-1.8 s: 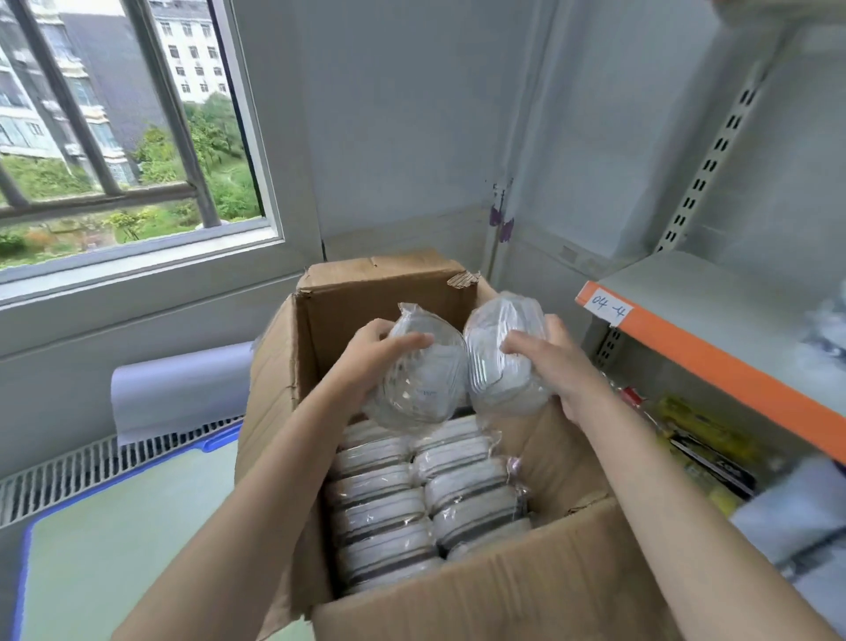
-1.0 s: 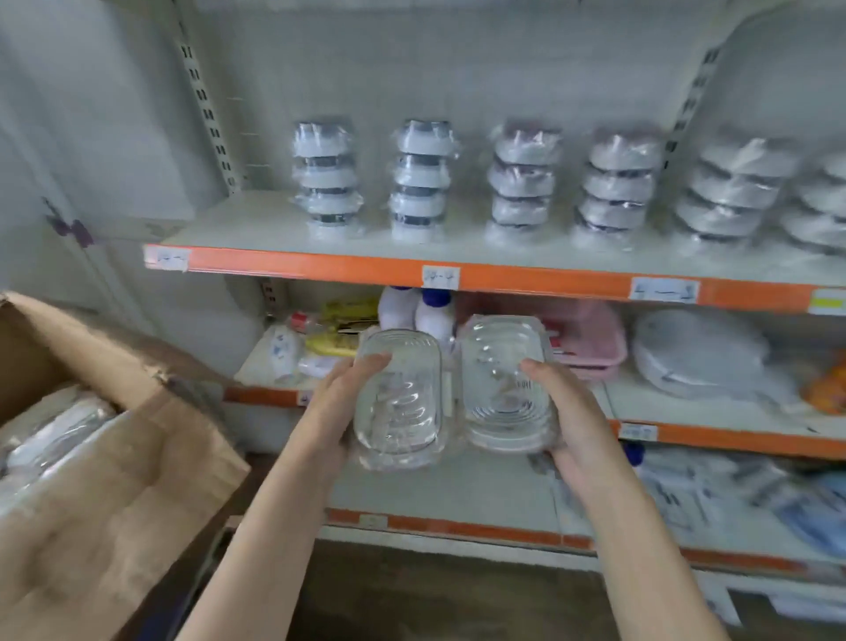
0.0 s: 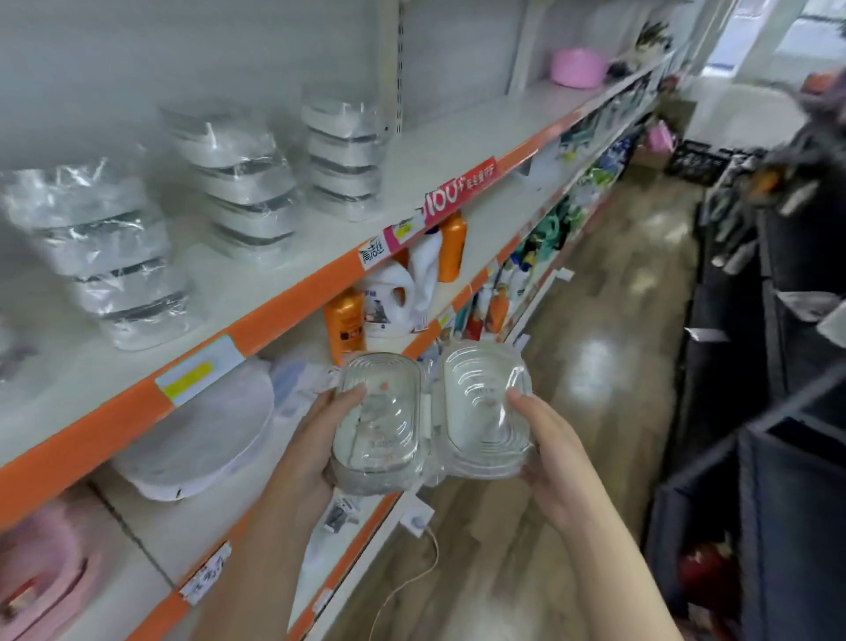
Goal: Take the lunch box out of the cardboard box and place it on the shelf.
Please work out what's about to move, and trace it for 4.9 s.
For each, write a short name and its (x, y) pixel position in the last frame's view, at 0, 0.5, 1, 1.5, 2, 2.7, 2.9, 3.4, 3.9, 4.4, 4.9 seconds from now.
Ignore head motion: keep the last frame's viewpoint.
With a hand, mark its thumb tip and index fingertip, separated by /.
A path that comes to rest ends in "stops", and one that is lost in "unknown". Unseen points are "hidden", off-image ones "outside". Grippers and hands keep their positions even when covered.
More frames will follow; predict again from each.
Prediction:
plastic-wrapped clear lunch box: (381, 420) (474, 310) (490, 231) (418, 168) (410, 170) (426, 174) (426, 174) (426, 174) (426, 174) hidden hidden
plastic-wrapped clear lunch box: (484, 408) (548, 291) (529, 230) (475, 150) (423, 143) (393, 159) (389, 162) (388, 163) (388, 163) hidden hidden
left hand: (367, 386)/(374, 381) (474, 293)/(477, 290) (518, 211)/(487, 222) (413, 143)/(384, 155) (400, 137)/(389, 152) (416, 133)/(395, 156) (418, 138)/(408, 163) (438, 198)/(443, 201) (473, 356)/(471, 355) outside outside
right hand: (505, 394)/(486, 393) (567, 278)/(552, 278) (562, 205)/(538, 212) (494, 130)/(486, 135) (447, 117)/(436, 128) (428, 133)/(420, 143) (420, 135)/(407, 144) (470, 151)/(470, 152) (445, 287)/(450, 291) (397, 543)/(409, 548) outside

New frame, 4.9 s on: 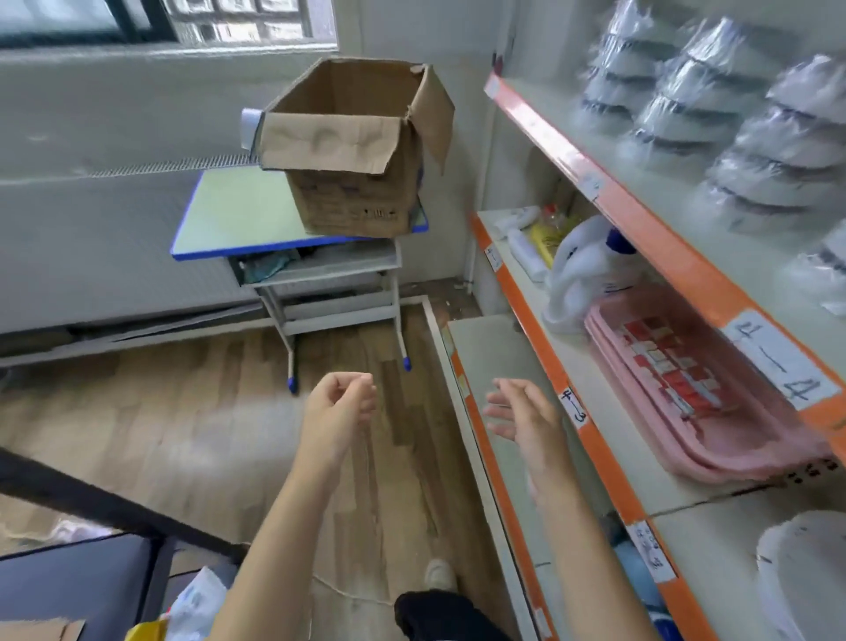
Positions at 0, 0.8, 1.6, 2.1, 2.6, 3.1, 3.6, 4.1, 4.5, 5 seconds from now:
plastic-wrapped clear lunch box: hidden hidden (357, 138) (360, 151) (347, 65) (342, 72) (440, 155) (572, 433) outside hidden
plastic-wrapped clear lunch box: hidden hidden (397, 155) (397, 155) (396, 85) (396, 94) (485, 197) (576, 573) hidden hidden
left hand: (364, 378)/(371, 381) (316, 111)/(321, 111) (352, 126)/(349, 130) (347, 142)/(354, 146) (339, 58)/(333, 57) (341, 55)/(351, 74) (436, 131)/(458, 152) (575, 407)/(621, 430) outside unknown
right hand: (504, 380)/(491, 385) (406, 109)/(398, 108) (382, 145)/(389, 152) (390, 158)/(392, 158) (397, 61)/(391, 60) (374, 65)/(400, 69) (467, 163)/(503, 191) (578, 544)/outside unknown

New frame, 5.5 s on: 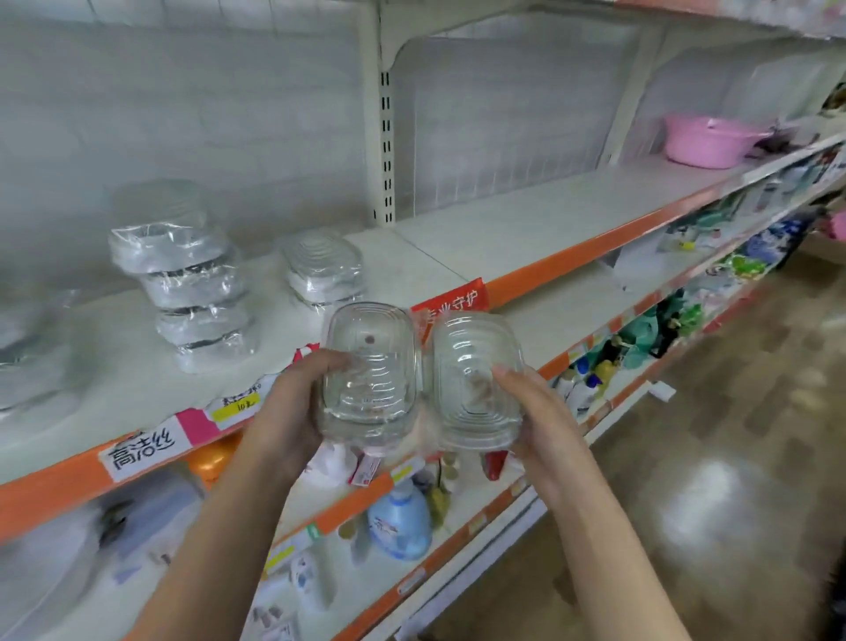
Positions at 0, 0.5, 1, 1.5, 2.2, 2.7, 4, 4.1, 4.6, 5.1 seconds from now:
plastic-wrapped clear lunch box: (370, 374) (317, 209) (321, 250) stops
plastic-wrapped clear lunch box: (473, 381) (391, 201) (376, 168) (310, 188) (309, 207) stops
left hand: (361, 362)/(371, 358) (304, 196)/(318, 202) (298, 180)/(267, 184) (294, 162)/(277, 176) (293, 224)/(294, 238) (272, 457)/(283, 443) unknown
right hand: (494, 370)/(479, 360) (395, 177)/(384, 182) (385, 142)/(380, 151) (350, 144)/(346, 160) (382, 205)/(377, 208) (386, 341)/(372, 353) unknown

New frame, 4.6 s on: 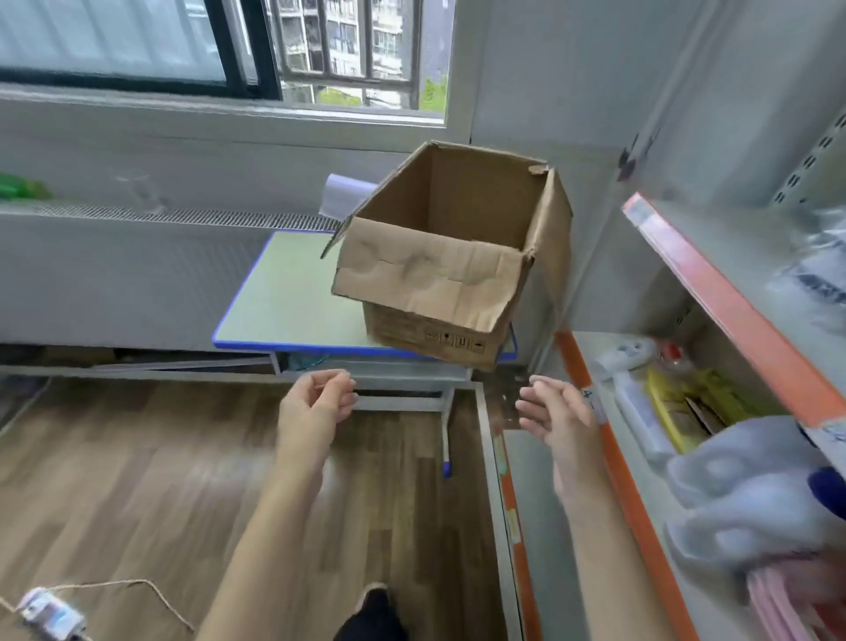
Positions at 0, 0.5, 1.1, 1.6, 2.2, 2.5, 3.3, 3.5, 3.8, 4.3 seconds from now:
plastic-wrapped clear lunch box: hidden (434, 197) (444, 255) (461, 200) (455, 197) (505, 269) hidden hidden hidden hidden
plastic-wrapped clear lunch box: hidden (475, 205) (482, 255) (492, 207) (520, 220) (579, 351) hidden hidden hidden hidden
left hand: (340, 376)/(346, 375) (436, 170)/(434, 174) (441, 261)/(445, 247) (471, 195)/(453, 187) (456, 174)/(461, 182) (504, 247)/(526, 252) unknown
right hand: (537, 384)/(526, 379) (481, 181)/(478, 182) (484, 256)/(489, 247) (485, 193)/(511, 195) (531, 211)/(543, 203) (599, 351)/(597, 351) unknown

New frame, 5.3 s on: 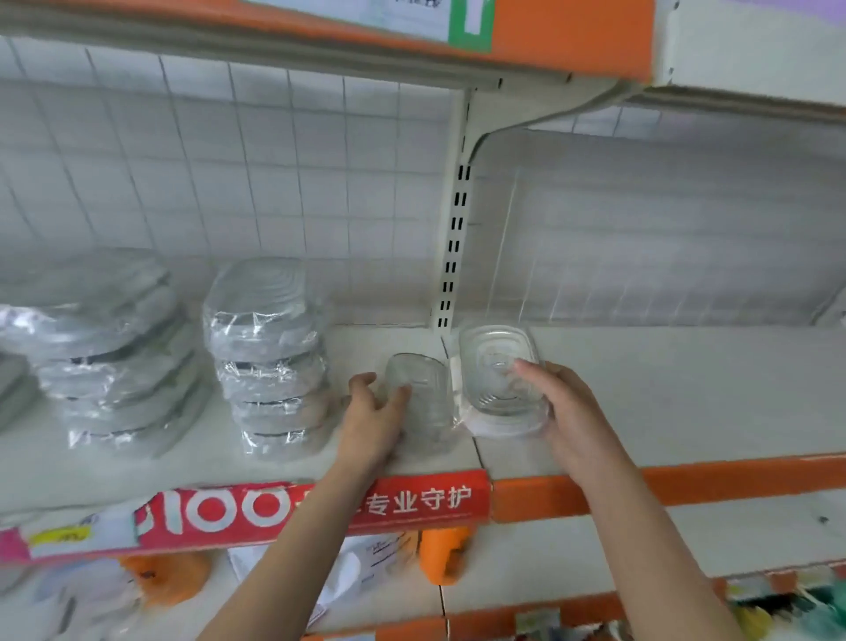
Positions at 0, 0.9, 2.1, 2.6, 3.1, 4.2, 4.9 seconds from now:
plastic-wrapped clear lunch box: (419, 400) (426, 418) stops
plastic-wrapped clear lunch box: (500, 379) (420, 366) (407, 390) stops
left hand: (414, 376)/(382, 376) (427, 367)/(381, 376) outside unknown
right hand: (508, 366)/(509, 365) (457, 364)/(465, 347) outside unknown

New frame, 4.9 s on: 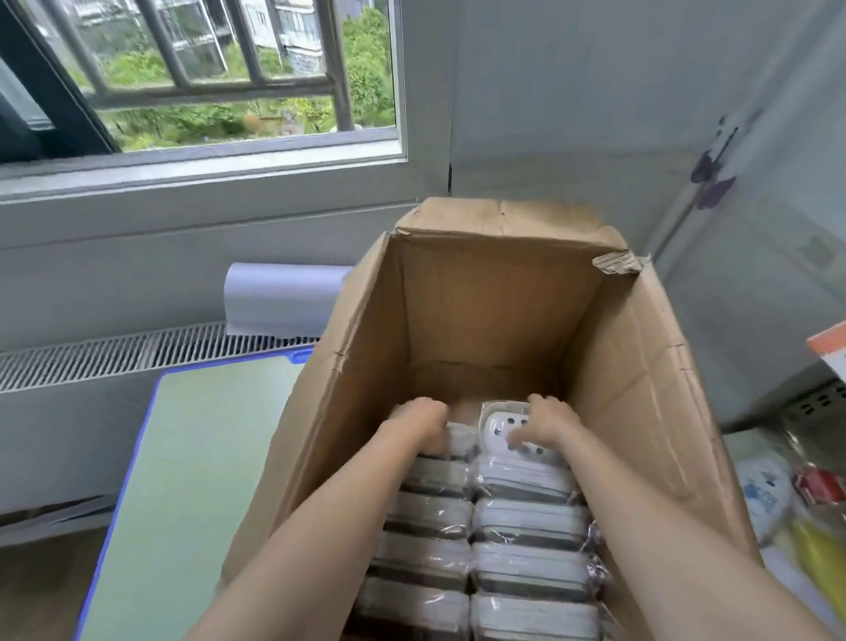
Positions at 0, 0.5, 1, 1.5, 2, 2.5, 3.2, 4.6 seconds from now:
plastic-wrapped clear lunch box: (447, 439) (449, 437) (508, 390) (705, 612) hidden hidden hidden hidden
plastic-wrapped lunch box with perforated white base: (513, 431) (538, 403) (631, 418) outside hidden hidden hidden hidden
left hand: (443, 446)/(439, 422) (453, 433)/(445, 420) (489, 360)/(494, 372) (667, 493)/(764, 566) unknown
right hand: (508, 435)/(530, 404) (533, 394)/(570, 373) (627, 412)/(720, 394) outside unknown

